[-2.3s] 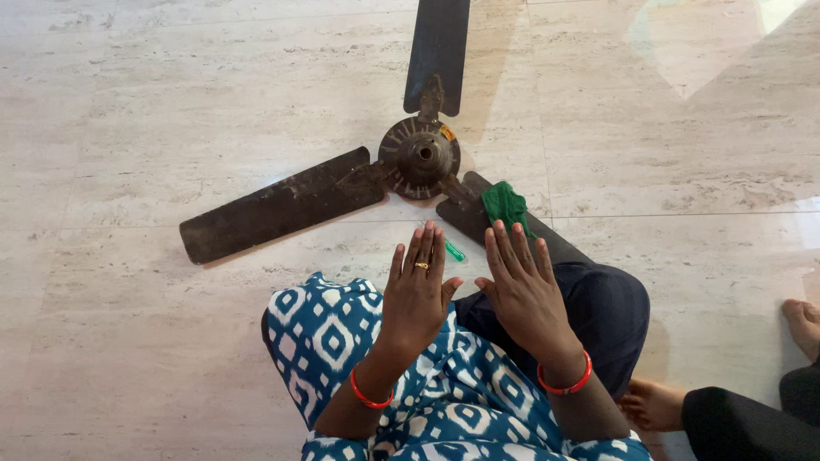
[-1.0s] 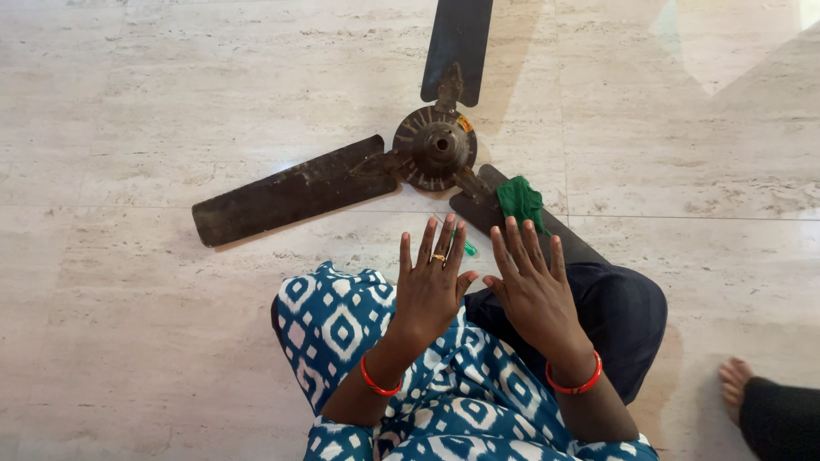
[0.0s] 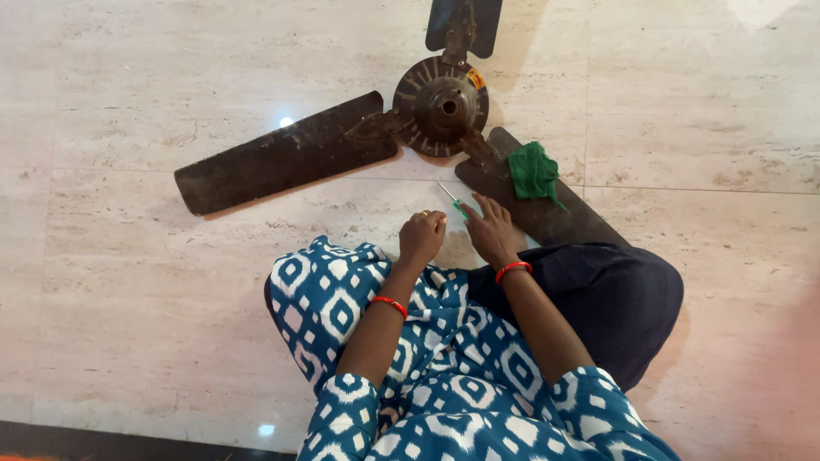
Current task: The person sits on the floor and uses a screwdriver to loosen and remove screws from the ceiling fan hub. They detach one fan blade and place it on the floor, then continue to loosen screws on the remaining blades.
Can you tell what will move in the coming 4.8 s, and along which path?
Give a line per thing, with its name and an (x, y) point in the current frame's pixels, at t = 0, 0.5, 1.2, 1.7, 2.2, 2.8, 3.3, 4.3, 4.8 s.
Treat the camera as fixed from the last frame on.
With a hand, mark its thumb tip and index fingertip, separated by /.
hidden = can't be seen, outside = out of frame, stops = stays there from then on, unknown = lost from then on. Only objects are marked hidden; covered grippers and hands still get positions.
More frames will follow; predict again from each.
brown three-blade ceiling fan: (442, 108) (442, 108) (442, 108) (442, 108) (429, 103) (433, 99) (434, 109) (427, 141) (427, 143)
green cloth: (534, 173) (530, 154) (579, 152) stops
green-handled screwdriver: (456, 204) (456, 204) (456, 204) (472, 202) (481, 193) (488, 196) (480, 192) (487, 207) (487, 211)
left hand: (446, 219)/(444, 217) (443, 225)/(441, 216) (442, 229)/(437, 217) (434, 198)/(434, 190) (413, 139)/(412, 132) (431, 141)/(392, 132) (372, 146)/(376, 121) (372, 181)/(372, 158) (375, 188)/(373, 161)
right hand: (466, 223)/(461, 206) (534, 165)/(526, 154) (471, 202)/(473, 185) (486, 210)/(487, 202) (493, 209)/(492, 202) (491, 204)/(495, 190) (494, 189)/(494, 176) (506, 202)/(501, 192) (506, 207)/(501, 196)

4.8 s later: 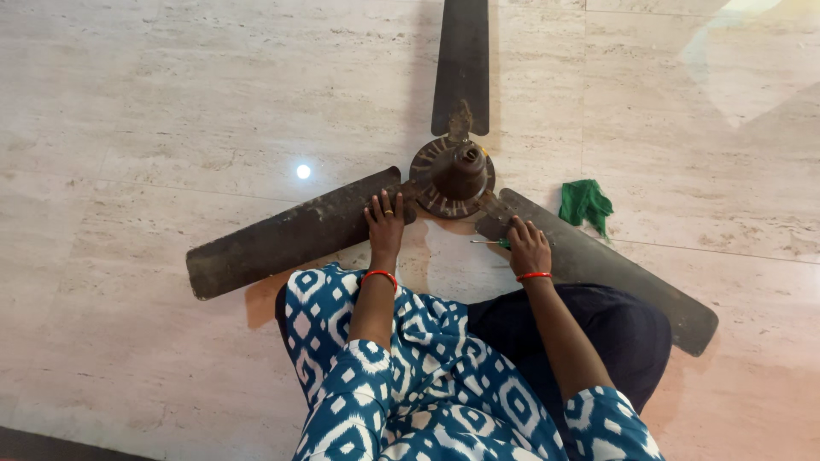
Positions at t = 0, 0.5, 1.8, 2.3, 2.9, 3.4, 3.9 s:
green-handled screwdriver: (500, 242) (500, 241) (531, 217) (493, 210) stops
left hand: (396, 214)/(398, 190) (398, 217)/(398, 196) (470, 263)/(464, 224) (474, 282)/(461, 235) (462, 259)/(449, 217) (460, 260)/(443, 216) (462, 262)/(441, 217)
right hand: (516, 241)/(512, 231) (516, 237)/(512, 229) (533, 230)/(538, 216) (496, 215)/(501, 205) (494, 216)/(497, 206) (493, 217)/(494, 208) (490, 213)/(490, 206)

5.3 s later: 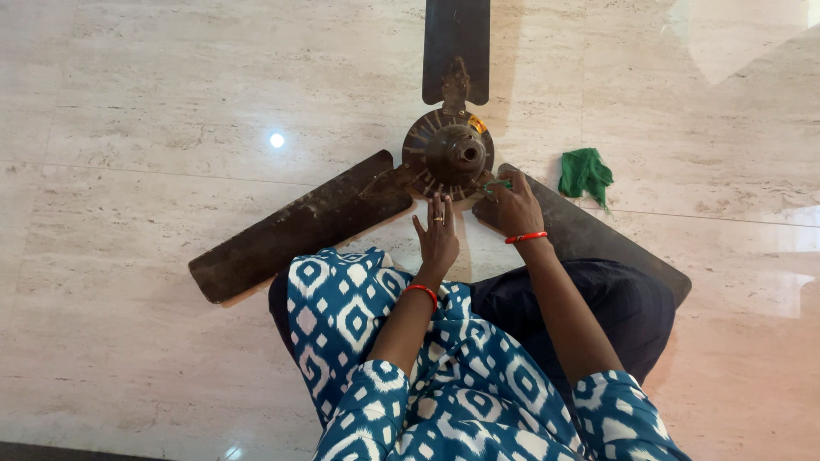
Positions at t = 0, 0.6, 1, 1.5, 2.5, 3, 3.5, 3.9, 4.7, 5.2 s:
right hand: (490, 202)/(490, 190) (500, 190)/(494, 183) (500, 189)/(489, 179) (500, 189)/(495, 174) (503, 197)/(494, 187) (497, 201)/(496, 191) (508, 191)/(508, 175) (503, 194)/(500, 186) (502, 193)/(503, 174) (507, 193)/(505, 188)

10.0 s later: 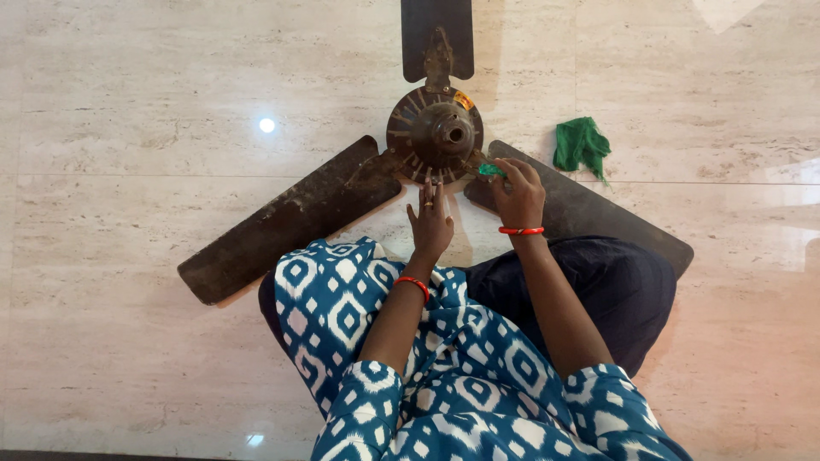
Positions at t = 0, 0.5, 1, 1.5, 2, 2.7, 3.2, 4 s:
right hand: (498, 176)/(498, 160) (498, 175)/(499, 159) (495, 172)/(500, 158) (486, 178)/(483, 171) (497, 178)/(487, 162) (513, 185)/(519, 176) (519, 184)/(525, 177) (500, 175)/(500, 166)

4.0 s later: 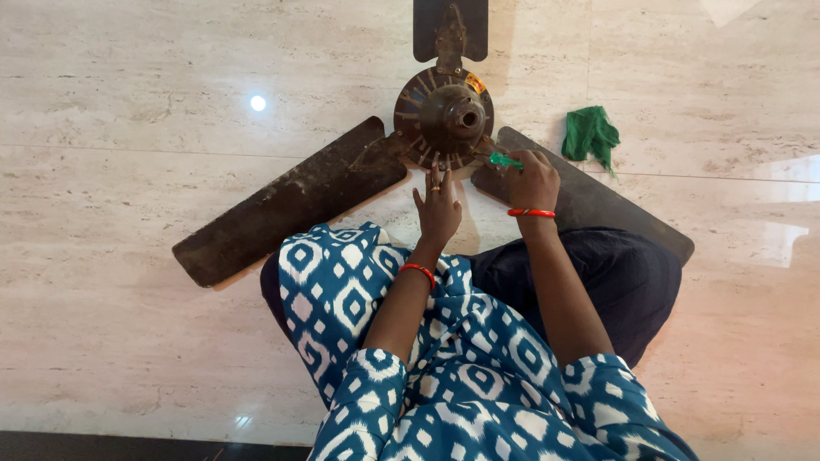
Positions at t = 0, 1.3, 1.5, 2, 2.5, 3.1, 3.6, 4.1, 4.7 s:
green-handled screwdriver: (500, 160) (550, 192) (561, 200) (556, 194) (554, 193) (537, 182) (542, 206) (537, 190) (528, 183)
left hand: (458, 202)/(448, 168) (481, 164)/(481, 146) (483, 155)/(478, 154) (460, 199)/(459, 192) (470, 200)/(461, 180) (468, 214)/(425, 175) (473, 218)/(428, 175) (486, 203)/(473, 177) (477, 316)/(469, 290)
right hand: (512, 164)/(513, 155) (574, 208)/(575, 198) (581, 216)/(585, 203) (576, 209)/(581, 197) (573, 209)/(580, 195) (565, 189)/(559, 181) (573, 179)/(562, 177) (574, 177)/(565, 171) (565, 171)/(556, 165)

